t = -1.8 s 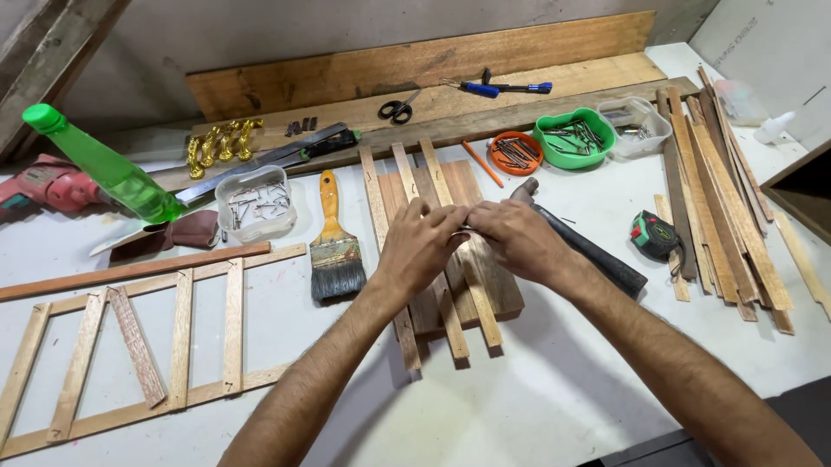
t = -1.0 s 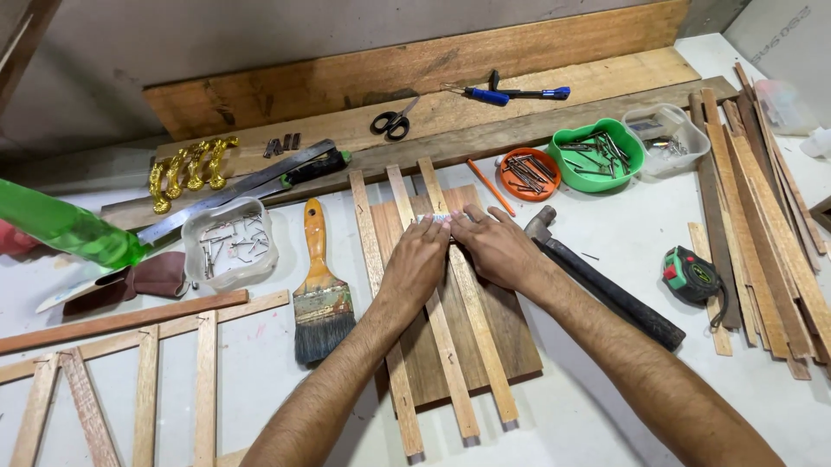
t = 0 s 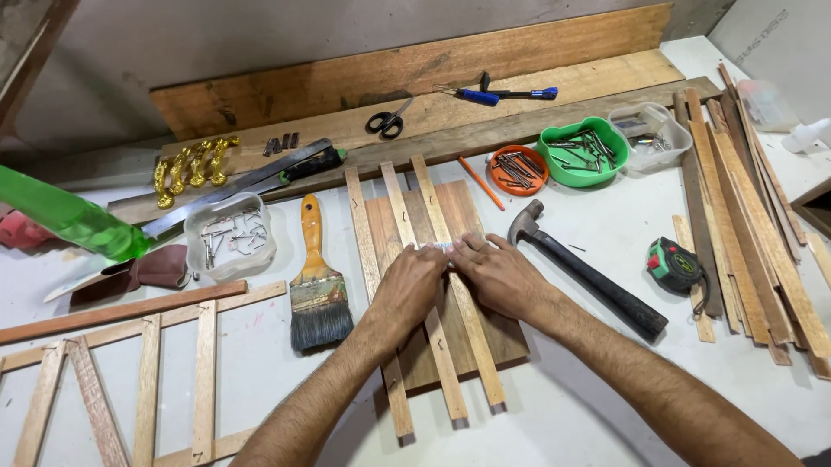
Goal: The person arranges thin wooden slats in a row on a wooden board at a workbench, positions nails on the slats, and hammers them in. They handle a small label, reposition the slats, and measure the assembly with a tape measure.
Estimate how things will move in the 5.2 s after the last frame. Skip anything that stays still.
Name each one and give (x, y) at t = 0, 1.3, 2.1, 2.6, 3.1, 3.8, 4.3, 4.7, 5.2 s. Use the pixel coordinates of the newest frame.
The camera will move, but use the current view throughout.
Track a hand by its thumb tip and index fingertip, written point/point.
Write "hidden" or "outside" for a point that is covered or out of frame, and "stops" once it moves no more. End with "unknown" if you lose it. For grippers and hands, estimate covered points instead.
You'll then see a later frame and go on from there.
folded sandpaper with printed white back: (440, 248) (442, 249) (437, 247) (447, 267) (381, 267) (283, 234) (274, 237) (278, 237) (283, 237)
left hand: (426, 268)/(435, 267) (436, 277)/(439, 266) (431, 276)/(441, 264) (445, 296)/(442, 292) (358, 261)/(351, 252) (258, 247)/(248, 255) (211, 251)/(202, 257) (316, 222)/(303, 229) (510, 237)/(494, 227)
right hand: (476, 276)/(453, 250) (477, 280)/(448, 251) (479, 280)/(443, 252) (481, 291)/(461, 277) (380, 253)/(363, 239) (265, 214)/(270, 201) (264, 214)/(268, 207) (347, 215)/(353, 195) (570, 259)/(573, 240)

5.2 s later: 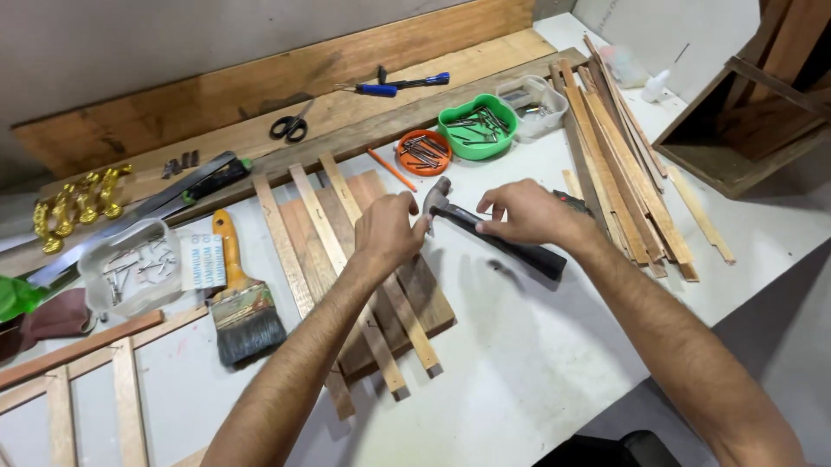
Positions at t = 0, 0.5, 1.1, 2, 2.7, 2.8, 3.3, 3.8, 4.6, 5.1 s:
claw hammer with black handle: (492, 235) (492, 235) (492, 235) (492, 235) (492, 235) (492, 235) (492, 235) (487, 237) (458, 222) (446, 241)
wooden board with three nailed slats: (356, 272) (356, 272) (356, 272) (356, 272) (356, 272) (358, 263) (346, 247) stops
small thin nail: hidden (491, 211) (449, 201) (338, 238) (289, 259) (288, 254) (289, 238) (376, 241) (380, 262) (385, 268)
left hand: (427, 220)/(411, 213) (436, 222)/(423, 216) (443, 206)/(446, 188) (341, 243)/(337, 242) (299, 259)/(295, 260) (298, 253)/(293, 254) (296, 239)/(292, 240) (374, 239)/(375, 239) (381, 263)/(379, 261) (389, 274)/(384, 267)
right hand: (482, 229)/(482, 213) (501, 212)/(501, 204) (459, 201)/(463, 202) (439, 236)/(446, 203) (405, 248)/(415, 241) (403, 243)/(415, 243) (402, 220)/(411, 225) (462, 248)/(468, 216) (442, 226)/(447, 230) (426, 251)/(447, 256)

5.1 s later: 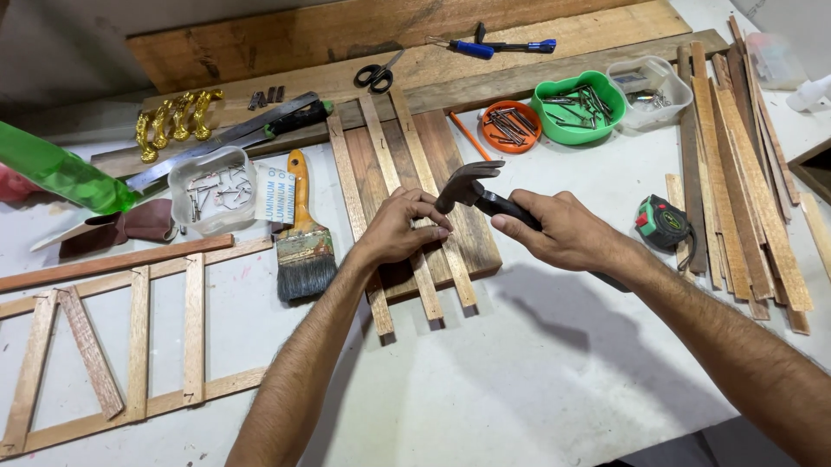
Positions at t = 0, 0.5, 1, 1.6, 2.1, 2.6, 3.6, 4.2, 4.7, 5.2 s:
claw hammer with black handle: (522, 217) (512, 232) (518, 227) (515, 236) (514, 238) (519, 228) (562, 219) (576, 240) stops
left hand: (449, 239)/(446, 231) (448, 241)/(444, 233) (447, 242)/(443, 235) (448, 244)/(443, 237) (444, 222)/(437, 200) (443, 219)/(436, 198) (438, 210)/(436, 193) (361, 254)/(352, 209) (344, 217)/(340, 167) (290, 176)/(258, 194)
right hand: (499, 222)/(518, 233) (495, 239)/(514, 238) (501, 235)/(520, 241) (500, 247)/(516, 249) (502, 248)/(518, 250) (505, 237)/(517, 244) (556, 231)/(571, 213) (366, 265)/(366, 218) (349, 229)/(350, 176) (341, 225)/(341, 175)

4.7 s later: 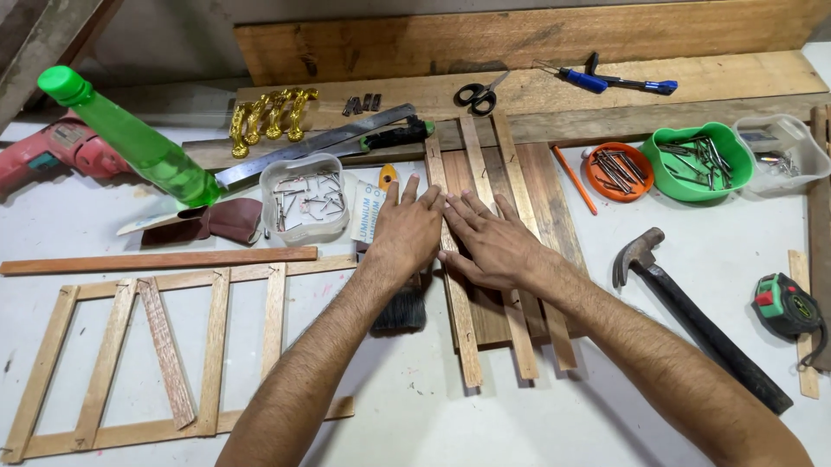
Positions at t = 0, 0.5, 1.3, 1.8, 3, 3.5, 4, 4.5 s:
folded sandpaper with printed white back: (367, 213) (380, 206) (302, 186) (306, 212) (519, 215) (513, 190) (525, 237) (512, 191)
left hand: (435, 241)/(438, 191) (391, 193)/(355, 205) (293, 241)/(271, 228) (300, 251)/(288, 232) (494, 227)/(504, 224) (492, 208)/(496, 211) (496, 254)/(502, 258) (493, 210)/(495, 209)
right hand: (444, 257)/(449, 202) (437, 251)/(440, 200) (325, 205)/(310, 187) (327, 209)/(323, 205) (548, 238)/(530, 217) (546, 218)/(515, 194) (547, 269)/(526, 244) (541, 215)/(523, 196)

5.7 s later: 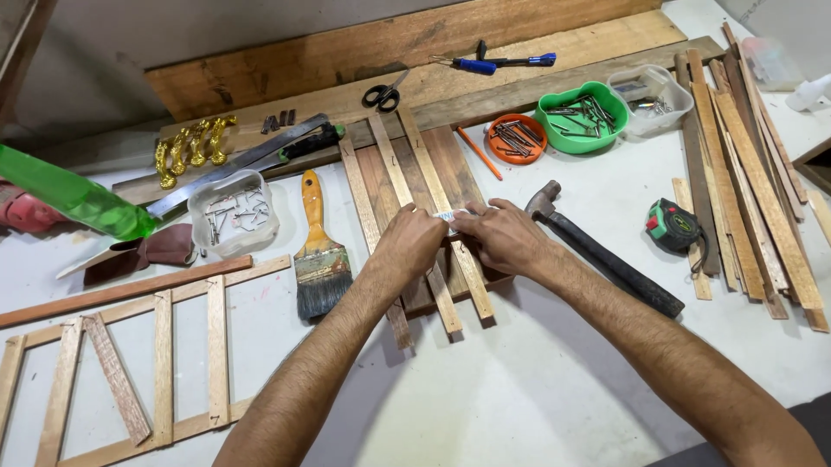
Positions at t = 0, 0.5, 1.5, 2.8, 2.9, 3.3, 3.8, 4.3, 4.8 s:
folded sandpaper with printed white back: (448, 219) (431, 182) (413, 217) (268, 226) (272, 225) (290, 223) stops
left hand: (421, 235)/(427, 245) (410, 201)/(420, 202) (410, 238)/(395, 218) (258, 208)/(246, 198) (274, 202)/(262, 194) (411, 187)/(402, 185) (566, 181)/(556, 174) (704, 229)/(701, 218) (726, 270)/(734, 231)
right hand: (469, 241)/(456, 225) (460, 198)/(437, 182) (426, 207)/(401, 201) (290, 205)/(307, 203) (309, 200)/(328, 199) (448, 212)/(455, 208) (614, 234)/(617, 228) (782, 235)/(784, 236) (772, 255)/(779, 234)

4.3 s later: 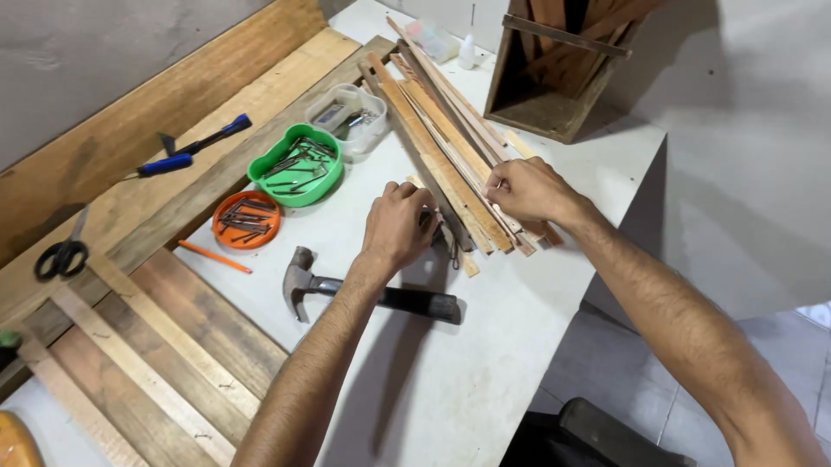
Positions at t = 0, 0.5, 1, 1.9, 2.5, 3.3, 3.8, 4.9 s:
loose pale wooden slat: hidden hidden hidden hidden (446, 152) (327, 124) (185, 299) (252, 305)
left hand: (435, 221)/(430, 212) (477, 236)/(467, 199) (475, 238)/(451, 193) (472, 242)/(449, 193) (474, 241)/(453, 193) (359, 154)/(343, 152) (199, 311)/(166, 299) (258, 353)/(203, 305)
right hand: (489, 193)/(494, 189) (498, 207)/(496, 185) (497, 189)/(504, 164) (487, 204)/(500, 197) (476, 180)/(484, 171) (393, 217)/(412, 216) (197, 287)/(210, 289) (247, 312)/(250, 287)

